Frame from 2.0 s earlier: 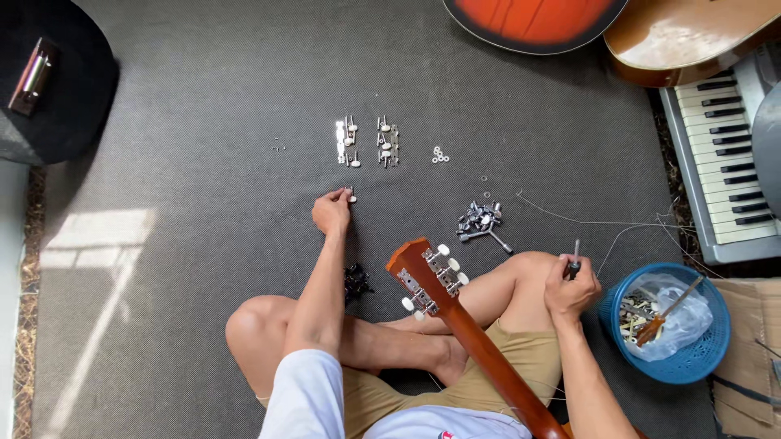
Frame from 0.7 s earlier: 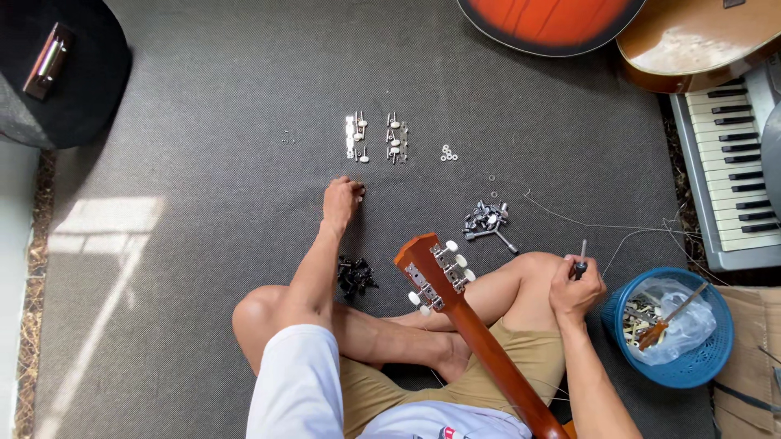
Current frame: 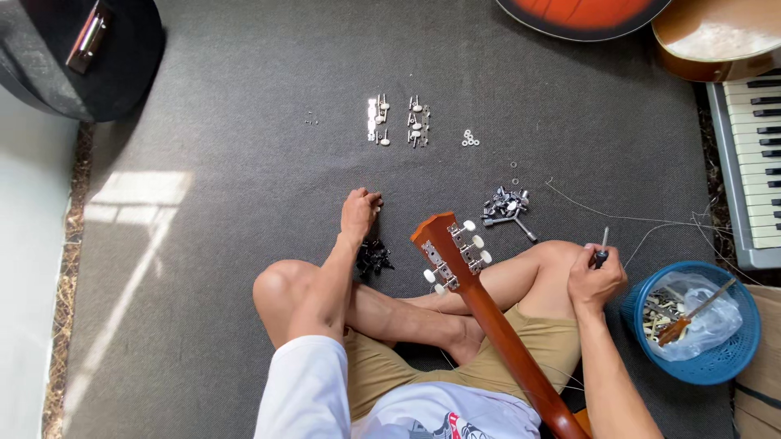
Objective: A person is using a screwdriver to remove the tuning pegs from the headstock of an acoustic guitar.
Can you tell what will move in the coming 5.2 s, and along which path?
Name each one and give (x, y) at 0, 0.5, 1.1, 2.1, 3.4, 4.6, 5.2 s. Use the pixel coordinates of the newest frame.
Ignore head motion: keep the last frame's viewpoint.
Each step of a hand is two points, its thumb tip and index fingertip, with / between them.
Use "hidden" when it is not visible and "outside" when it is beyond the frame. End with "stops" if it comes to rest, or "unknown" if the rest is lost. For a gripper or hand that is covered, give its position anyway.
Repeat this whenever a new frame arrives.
black-handled screwdriver: (600, 254) (602, 255) (507, 306) (461, 314) (446, 317) stops
tuning peg with white knob: (377, 207) (376, 210) (365, 221) stops
left hand: (384, 202)/(380, 198) (383, 207)/(380, 202) (429, 295)/(421, 265) (433, 288)/(428, 269) (432, 289)/(424, 264) (434, 289)/(428, 271) (427, 293)/(416, 276)
right hand: (595, 247)/(591, 251) (595, 248)/(594, 252) (501, 302)/(503, 289) (453, 296)/(462, 310) (437, 319)/(449, 315) (449, 321)/(451, 306) (450, 328)/(445, 304)

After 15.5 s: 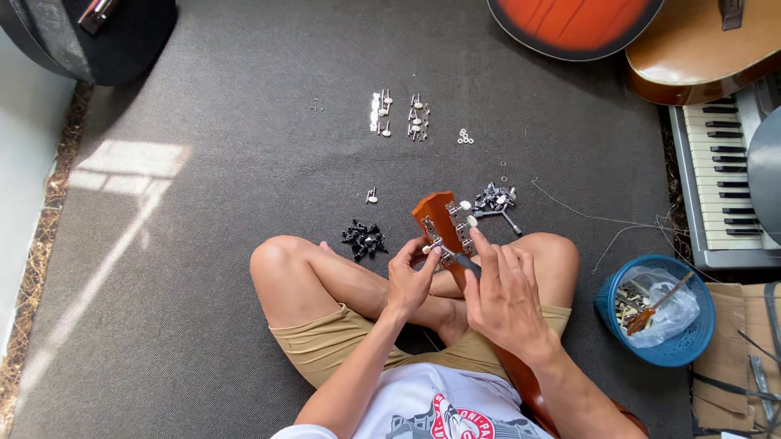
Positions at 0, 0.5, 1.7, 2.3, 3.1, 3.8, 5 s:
left hand: (439, 249)/(434, 241) (439, 249)/(434, 241) (438, 250)/(433, 242) (441, 250)/(436, 242) (442, 247)/(437, 242) (441, 248)/(437, 239) (417, 240)/(432, 236)
right hand: (469, 268)/(470, 228) (467, 269)/(474, 224) (461, 270)/(478, 224) (475, 271)/(468, 240) (475, 229)/(472, 225) (451, 250)/(445, 246) (445, 252)/(441, 249)

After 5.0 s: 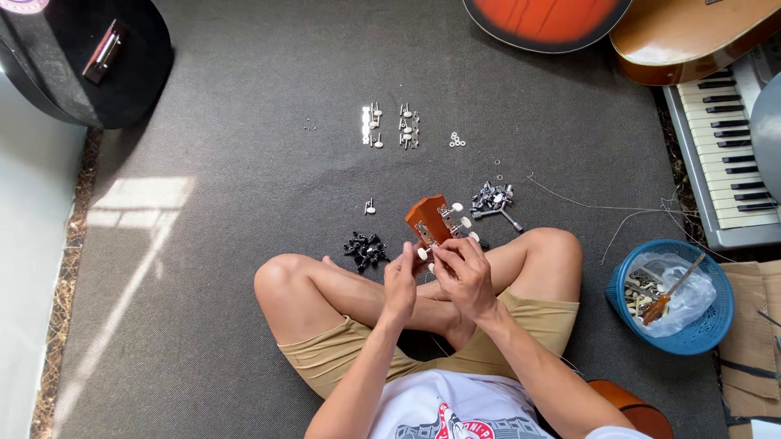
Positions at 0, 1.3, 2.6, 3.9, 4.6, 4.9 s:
tuning peg with white knob: (423, 252) (424, 255) (368, 186) stops
small metal tuner post: hidden hidden (406, 263) hidden hidden (392, 214)
left hand: (412, 244)/(428, 239) (420, 252)/(420, 242) (369, 189)/(365, 183) (361, 193)/(363, 188) stops
right hand: (437, 253)/(432, 251) (437, 250)/(434, 250) (407, 193)/(408, 191) (406, 270)/(415, 267) (413, 258)/(409, 248) (397, 220)/(393, 219)

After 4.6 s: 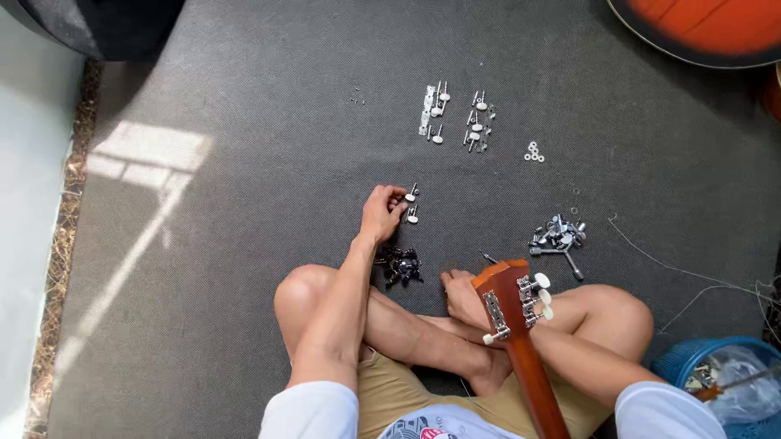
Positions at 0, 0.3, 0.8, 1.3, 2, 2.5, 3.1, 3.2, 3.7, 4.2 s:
black-handled screwdriver: hidden hidden hidden hidden hidden hidden (639, 398) (607, 435) (570, 433) outside
small metal tuner post: hidden (438, 239) (422, 191) (421, 198) stops
left hand: (405, 207)/(405, 195) (406, 205)/(405, 194) (408, 204)/(405, 194) (407, 205)/(404, 195) (391, 192)/(375, 183) (503, 355)/(495, 326) (501, 366)/(497, 353) (503, 369)/(491, 346) (508, 360)/(504, 341) (508, 358)/(503, 341)
right hand: (450, 292)/(448, 278) (442, 248)/(437, 244) (424, 192)/(422, 186) (426, 192)/(427, 187) (533, 276)/(535, 269) (533, 290)/(534, 277) (640, 406)/(647, 383) (609, 433)/(606, 409) (567, 435)/(564, 425) outside/(551, 433)

